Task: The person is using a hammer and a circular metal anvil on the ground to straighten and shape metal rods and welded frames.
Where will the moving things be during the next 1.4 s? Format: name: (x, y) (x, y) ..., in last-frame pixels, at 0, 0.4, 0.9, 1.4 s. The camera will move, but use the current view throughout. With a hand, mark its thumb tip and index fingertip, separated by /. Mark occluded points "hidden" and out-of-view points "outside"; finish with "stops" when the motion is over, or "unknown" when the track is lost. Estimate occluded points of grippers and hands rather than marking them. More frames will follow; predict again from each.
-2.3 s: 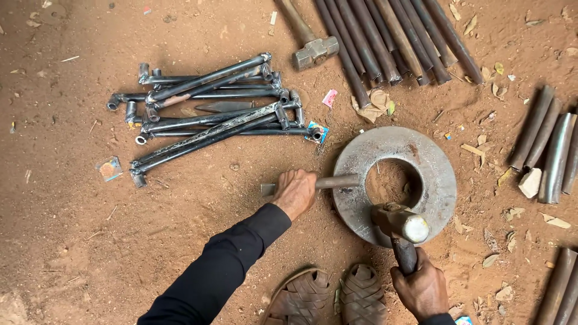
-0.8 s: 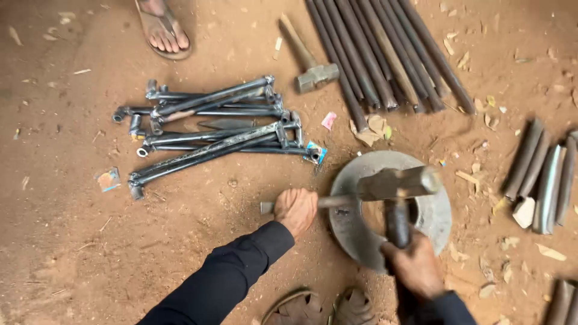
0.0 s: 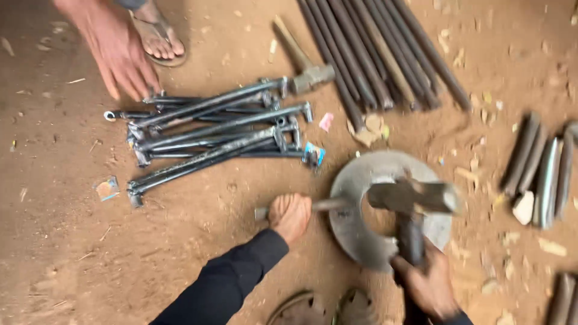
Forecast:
sledge hammer with dark handle: (410, 215) (422, 210) (412, 262) (416, 270)
short rusty metal pipe: (303, 209) (308, 204) (323, 211) (335, 219)
left hand: (306, 206)/(304, 209) (304, 203)/(301, 206) (322, 218)/(311, 222) (343, 229)/(335, 231)
right hand: (397, 257)/(403, 242) (398, 245)/(400, 237) (394, 304)/(401, 300) (402, 306)/(417, 298)

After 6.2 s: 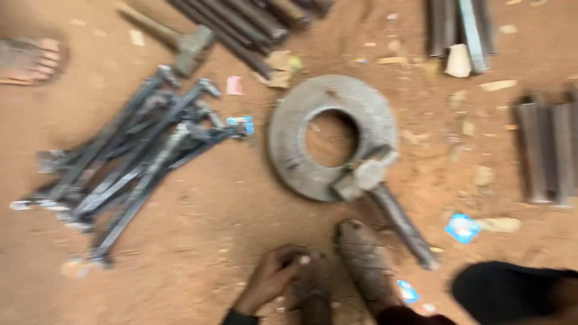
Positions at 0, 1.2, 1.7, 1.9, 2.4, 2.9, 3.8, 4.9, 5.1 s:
sledge hammer with dark handle: (379, 192) (379, 192) (379, 192) (379, 192) (354, 195) (471, 142) hidden (330, 167) (363, 170)
dark steel rod with welded end sleeves: (144, 194) (57, 245) (74, 261) outside (186, 268) (184, 261) (178, 261) (181, 267) (184, 269)
left hand: (303, 261)/(308, 256) (113, 225)/(91, 208) (114, 234)/(115, 231) (157, 249)/(140, 243) (224, 241)/(230, 255) (223, 229)/(223, 246) (220, 226)/(222, 241) (224, 231)/(226, 237) (227, 231)/(226, 239)

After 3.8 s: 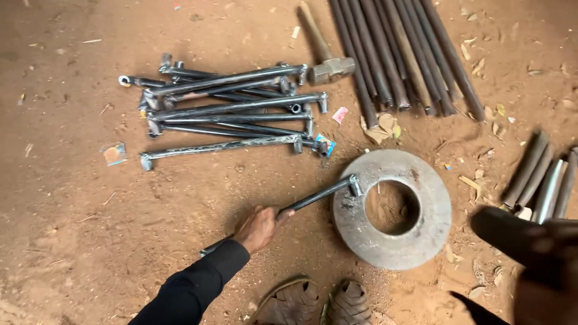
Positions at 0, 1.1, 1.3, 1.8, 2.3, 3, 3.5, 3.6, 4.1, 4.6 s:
sledge hammer with dark handle: hidden (411, 234) (451, 253) (432, 247) (448, 193) (372, 200) (389, 193) (383, 204) (425, 275) (414, 280)
dark steel rod with welded end sleeves: (280, 215) (276, 221) (276, 224) (277, 222) (274, 221) (274, 221) (273, 222) (274, 223) (274, 223) (252, 203)
left hand: (287, 214)/(272, 226) (286, 220)/(274, 225) (288, 222)/(273, 227) (279, 223)/(272, 223) (287, 224)/(266, 222) (287, 227)/(261, 227) (288, 227)/(265, 226) (288, 230)/(266, 228) (280, 232)/(268, 221) (273, 202)/(273, 199)

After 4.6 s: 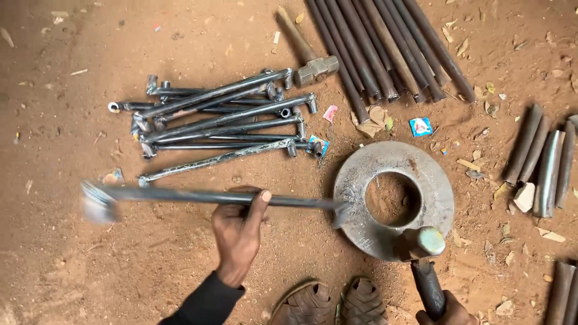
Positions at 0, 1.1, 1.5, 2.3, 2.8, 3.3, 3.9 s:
sledge hammer with dark handle: (422, 260) (537, 242) (426, 218) (380, 193) (400, 208) (536, 178) (389, 159)
dark steel rod with welded end sleeves: (226, 198) (287, 215) (281, 219) (277, 221) (280, 223) (274, 230) (271, 231)
left hand: (264, 198)/(265, 195) (288, 221)/(277, 223) (287, 218)/(273, 231) (287, 222)/(275, 232) (287, 223)/(275, 235) (276, 230)/(266, 227) (283, 231)/(264, 232)
right hand: (425, 316)/(437, 297) (482, 290)/(492, 260) (388, 247)/(392, 228) (376, 236)/(381, 223) (389, 236)/(398, 229) (471, 224)/(474, 212) (394, 214)/(399, 202)

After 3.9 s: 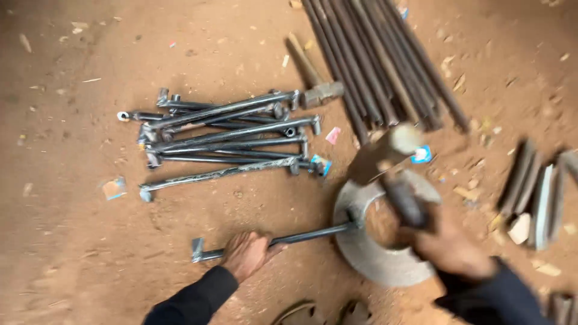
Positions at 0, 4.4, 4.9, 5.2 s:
sledge hammer with dark handle: (395, 176) (438, 273) (463, 298) (446, 271)
dark steel rod with welded end sleeves: (275, 241) (86, 225) stops
white-streaked steel rod with welded end sleeves: (220, 173) (230, 174) (295, 248) (286, 242)
left hand: (288, 241)/(269, 242) (216, 185)/(205, 174) (282, 258)/(276, 257) (279, 249)/(270, 258)
right hand: (399, 229)/(404, 218) (486, 285)/(498, 257) outside/(457, 314) unknown

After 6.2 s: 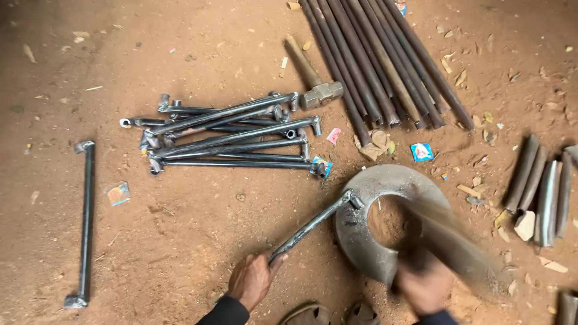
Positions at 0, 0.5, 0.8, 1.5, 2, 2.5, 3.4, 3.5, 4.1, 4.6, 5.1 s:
sledge hammer with dark handle: (435, 246) (540, 253) (388, 227) (393, 226) (497, 193) (393, 175) (394, 216) (408, 240) (417, 289) (420, 295) (431, 303)
white-streaked steel rod with welded end sleeves: (282, 250) (274, 250) (280, 251) (282, 249) (284, 258) (284, 250) (286, 250) (285, 251) (233, 192) (283, 226) (290, 224)
left hand: (279, 258)/(266, 268) (272, 255)/(263, 263) (280, 261)/(264, 274) (273, 258)/(262, 272) (276, 264)/(260, 267) (275, 258)/(256, 265) (278, 259)/(253, 266) (278, 261)/(255, 259) (273, 238)/(268, 225) (301, 219)/(308, 218) (282, 231)/(267, 214)
right hand: (400, 259)/(408, 247) (458, 241)/(461, 240) (381, 269)/(388, 259) (384, 272)/(393, 260) (451, 242)/(453, 239) (401, 233)/(405, 203) (392, 257)/(402, 252) (404, 283)/(417, 273) outside outside/(435, 324) outside/(429, 323)

